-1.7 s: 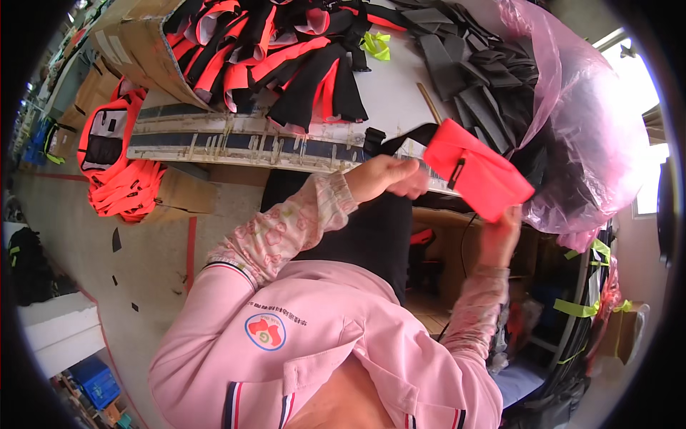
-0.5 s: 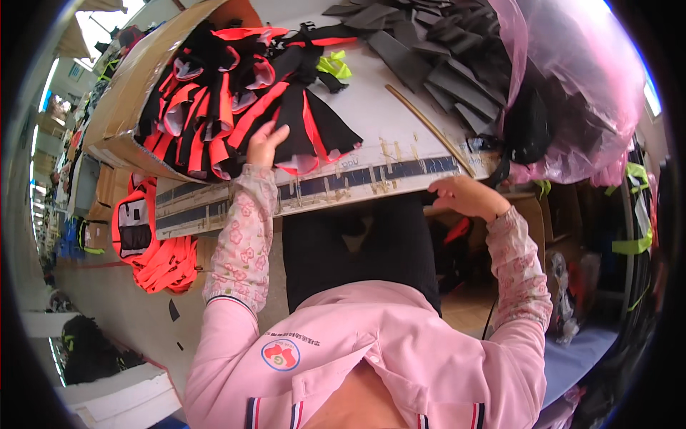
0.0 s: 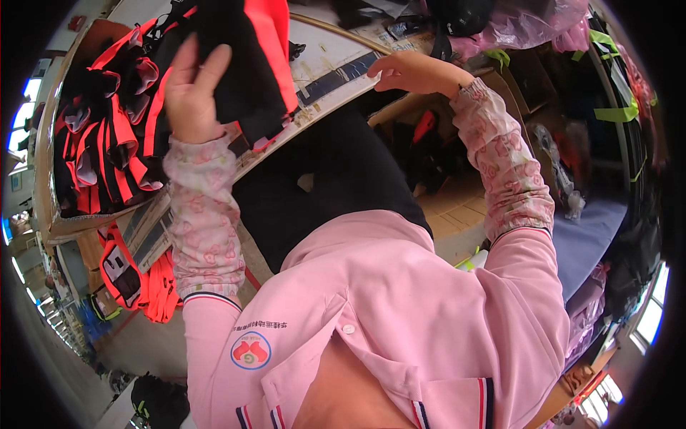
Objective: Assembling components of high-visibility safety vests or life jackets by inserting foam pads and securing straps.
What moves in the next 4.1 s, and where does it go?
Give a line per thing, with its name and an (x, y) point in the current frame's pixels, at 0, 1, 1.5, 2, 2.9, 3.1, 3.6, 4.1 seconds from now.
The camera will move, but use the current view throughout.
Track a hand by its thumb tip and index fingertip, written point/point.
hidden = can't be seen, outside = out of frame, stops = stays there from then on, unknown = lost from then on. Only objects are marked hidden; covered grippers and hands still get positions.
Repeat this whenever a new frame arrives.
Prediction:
black and red strap sleeve with short buckle strap: (263, 59) (226, 92) (220, 93) (244, 84) stops
left hand: (219, 52)/(209, 30) (207, 104)/(210, 103) (199, 104)/(206, 118) (229, 100)/(235, 103) (223, 158)/(227, 156) (242, 161)/(243, 159) (288, 168)/(289, 167) (284, 179)/(286, 177)
right hand: (381, 85)/(374, 75) (273, 87)/(272, 82) (275, 90)/(269, 86) (314, 89)/(311, 86) (314, 68)/(315, 62) (317, 65)/(319, 58) (317, 85)/(312, 81) (305, 103)/(300, 97)

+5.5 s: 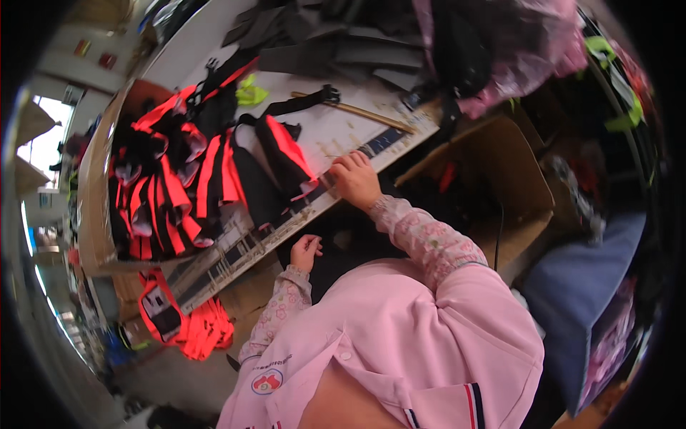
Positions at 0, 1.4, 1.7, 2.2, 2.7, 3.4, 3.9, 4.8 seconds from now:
black and red strap sleeve with short buckle strap: (286, 157) (306, 169) (307, 170) (309, 178) (309, 174) (296, 179) (301, 175) (319, 172)
left hand: (317, 240)/(320, 239) (329, 201)/(320, 185) (325, 200)/(330, 192) (331, 211)/(333, 204) (323, 209)/(339, 207) (325, 205)/(333, 202) (330, 206)/(344, 202) (339, 202)/(352, 200)
right hand: (338, 179)/(336, 172) (341, 186)/(331, 174) (338, 192)/(331, 181) (326, 192)/(292, 179) (339, 193)/(307, 178) (311, 201)/(294, 188) (304, 209)/(301, 183) (294, 179)/(286, 150)

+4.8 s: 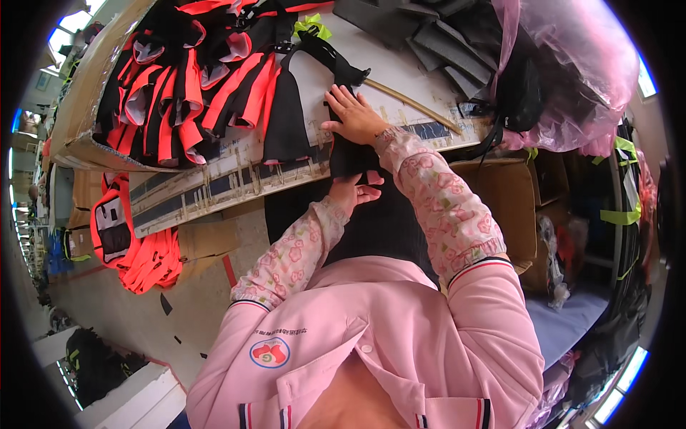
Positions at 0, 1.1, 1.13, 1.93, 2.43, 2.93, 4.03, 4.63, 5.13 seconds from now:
bamboo stick: (413, 104) (406, 81) (407, 81) (412, 218) (395, 205) (347, 148) (367, 177) (436, 108) (436, 108)
left hand: (361, 168)/(372, 172) (352, 172)/(362, 169) (353, 172)/(363, 169) (358, 169)/(369, 165) (362, 169)/(376, 177) (367, 182)/(374, 187) (354, 164)/(366, 168) stops
right hand: (326, 126)/(329, 94) (439, 119)/(440, 118) (442, 121)/(443, 119) (456, 254)/(454, 269) (424, 235)/(426, 253) (369, 188)/(370, 206) (386, 225)/(385, 243) (455, 112)/(461, 109) (477, 81)/(473, 72)

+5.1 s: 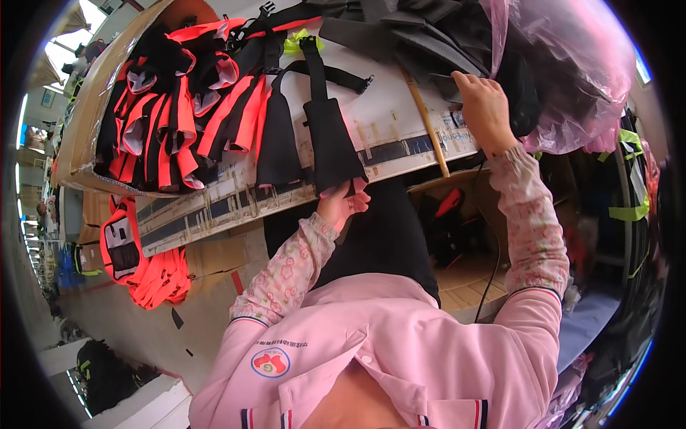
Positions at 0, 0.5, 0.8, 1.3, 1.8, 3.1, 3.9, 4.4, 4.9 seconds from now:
black and red strap sleeve with short buckle strap: (334, 147) (338, 131) (341, 136) (341, 153) (342, 146) (328, 150) (333, 147) (337, 161) (342, 163)
gray foam pad: (450, 88) (368, 211) (344, 190) hidden hidden hidden hidden hidden hidden
left hand: (346, 180)/(360, 187) (356, 164)/(366, 160) (358, 177)/(367, 170) (363, 201)/(360, 191) (358, 195)/(357, 182) (343, 186)/(350, 184) (329, 186)/(346, 196) (357, 206)/(359, 225) (357, 204)/(362, 212)
right hand: (467, 91)/(461, 82) (436, 226)/(406, 207) (373, 208)/(362, 190) (356, 208)/(357, 203) (344, 206)/(347, 201) (350, 192)/(333, 174) (346, 203)/(338, 186) (312, 174)/(320, 133) (329, 162)/(337, 130)

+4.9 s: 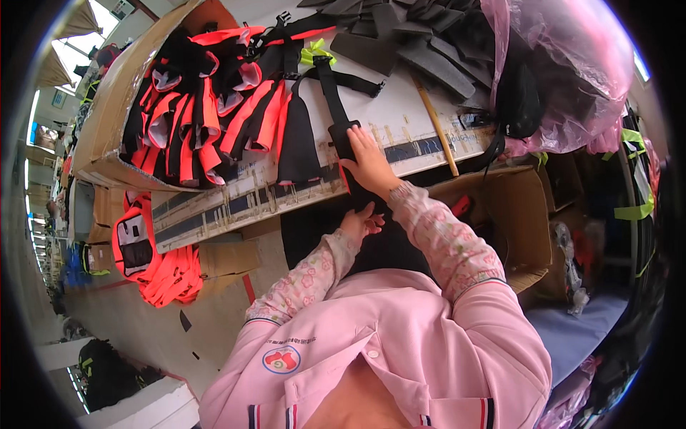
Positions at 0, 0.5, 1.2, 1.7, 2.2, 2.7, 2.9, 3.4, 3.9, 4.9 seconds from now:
black and red strap sleeve with short buckle strap: (357, 163) (359, 163) (362, 179) (546, 210) hidden hidden hidden hidden hidden hidden
black and red strap sleeve with long buckle strap: (297, 142) (297, 142) (297, 142) (297, 142) (306, 153) (357, 156) (352, 158) (354, 158) (356, 156) (342, 159)
left hand: (371, 203)/(375, 211) (365, 204)/(373, 213) (336, 137)/(340, 132) (296, 149)/(302, 147) (304, 167)/(293, 153) (350, 204)/(355, 191) (357, 199)/(365, 196) (355, 197)/(363, 195) (354, 188)/(375, 191) (366, 193)/(372, 190)
right hand: (345, 162)/(353, 132) (390, 189)/(387, 194) (402, 216)/(398, 210) (600, 199)/(591, 184) (449, 190)/(446, 170) (363, 151)/(369, 127) (360, 156)/(359, 129) (358, 163)/(349, 139) (365, 167)/(355, 135) (324, 175)/(326, 136)

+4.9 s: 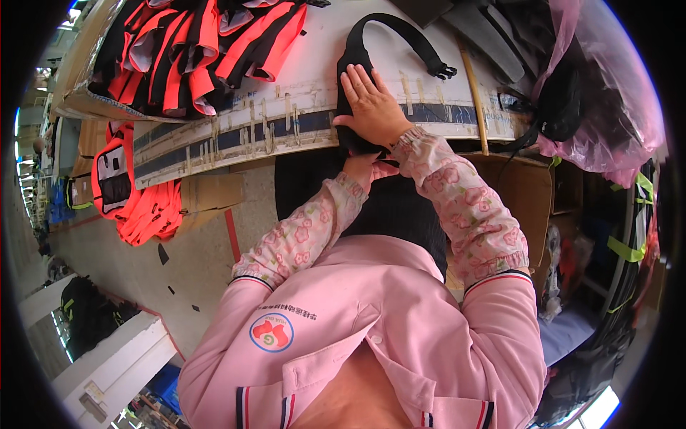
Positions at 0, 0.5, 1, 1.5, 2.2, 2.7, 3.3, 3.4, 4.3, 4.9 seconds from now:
black and red strap sleeve with long buckle strap: (359, 104) (365, 105) (357, 103) (357, 106) (370, 103) (367, 105) (376, 110) (376, 111) (373, 105) (365, 99)
bamboo stick: (476, 101) (476, 101) (476, 101) (476, 101) (476, 90) (423, 146) (410, 181) (399, 166) (406, 175) (394, 162)
left hand: (379, 147)/(386, 146) (377, 145)/(388, 144) (380, 149)/(388, 149) (370, 142)/(383, 142) (382, 141)/(392, 143) (381, 140)/(392, 139) (388, 145)/(399, 146) (389, 145)/(400, 149) (392, 144)/(403, 145) (375, 137)/(387, 139)
right hand: (336, 119)/(347, 75) (347, 115)/(358, 73) (326, 116)/(336, 71) (326, 112)/(334, 70) (472, 129)/(483, 120) (456, 225)/(450, 231) (443, 229)/(443, 246) (427, 212)/(427, 228) (420, 233)/(414, 247) (405, 214)/(403, 230)

